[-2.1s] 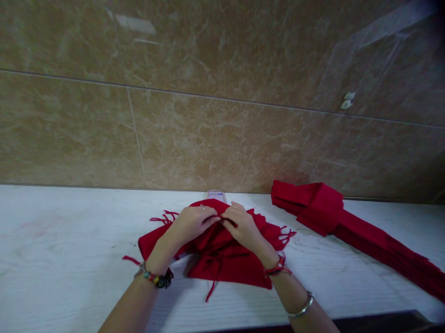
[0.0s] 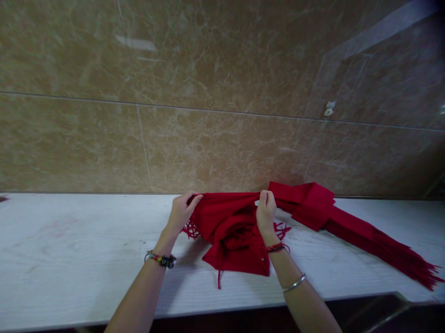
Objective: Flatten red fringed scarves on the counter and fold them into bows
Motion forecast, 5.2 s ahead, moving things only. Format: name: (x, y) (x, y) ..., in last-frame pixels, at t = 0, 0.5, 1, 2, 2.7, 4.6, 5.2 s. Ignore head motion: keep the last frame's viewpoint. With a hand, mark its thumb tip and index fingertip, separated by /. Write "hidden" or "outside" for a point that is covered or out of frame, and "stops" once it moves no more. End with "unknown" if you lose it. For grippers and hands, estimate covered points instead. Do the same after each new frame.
red fringed scarf: (229, 228) (215, 232) (187, 237) (164, 235) (189, 235) (186, 204) (168, 221)
left hand: (201, 197)/(202, 199) (163, 180)/(164, 183) (137, 215)/(133, 207) (131, 203)/(138, 200) (189, 224)/(187, 203) unknown
right hand: (263, 192)/(258, 196) (232, 212)/(231, 203) (223, 233)/(218, 216) (227, 232)/(220, 231) (235, 190)/(228, 190) (271, 186)/(267, 185) (253, 202)/(255, 202)

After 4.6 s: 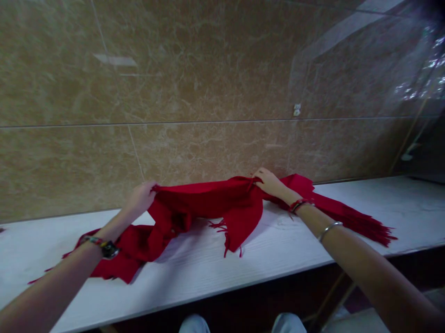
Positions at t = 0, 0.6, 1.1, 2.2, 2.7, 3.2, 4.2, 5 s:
red fringed scarf: (184, 208) (171, 225) (168, 228) (173, 214) (192, 241) (186, 258) (167, 265) (169, 257)
right hand: (256, 183)/(252, 182) (242, 198)/(244, 198) (262, 194)/(258, 185) (272, 173)/(266, 174) (262, 165)/(260, 168) (239, 199)/(235, 195) unknown

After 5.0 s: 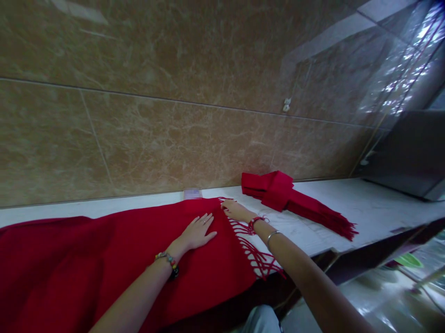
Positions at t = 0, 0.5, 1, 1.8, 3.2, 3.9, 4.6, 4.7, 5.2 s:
red fringed scarf: (132, 264) (133, 262) (125, 265) (126, 271) (175, 251) (168, 255) (151, 248) stops
right hand: (227, 210)/(222, 210) (227, 203)/(226, 198) (226, 208)/(225, 201) (235, 216)/(230, 215) (260, 258)/(255, 264) (261, 227)/(259, 231) (253, 212)/(247, 204) (249, 207)/(241, 200) (257, 211)/(255, 213)

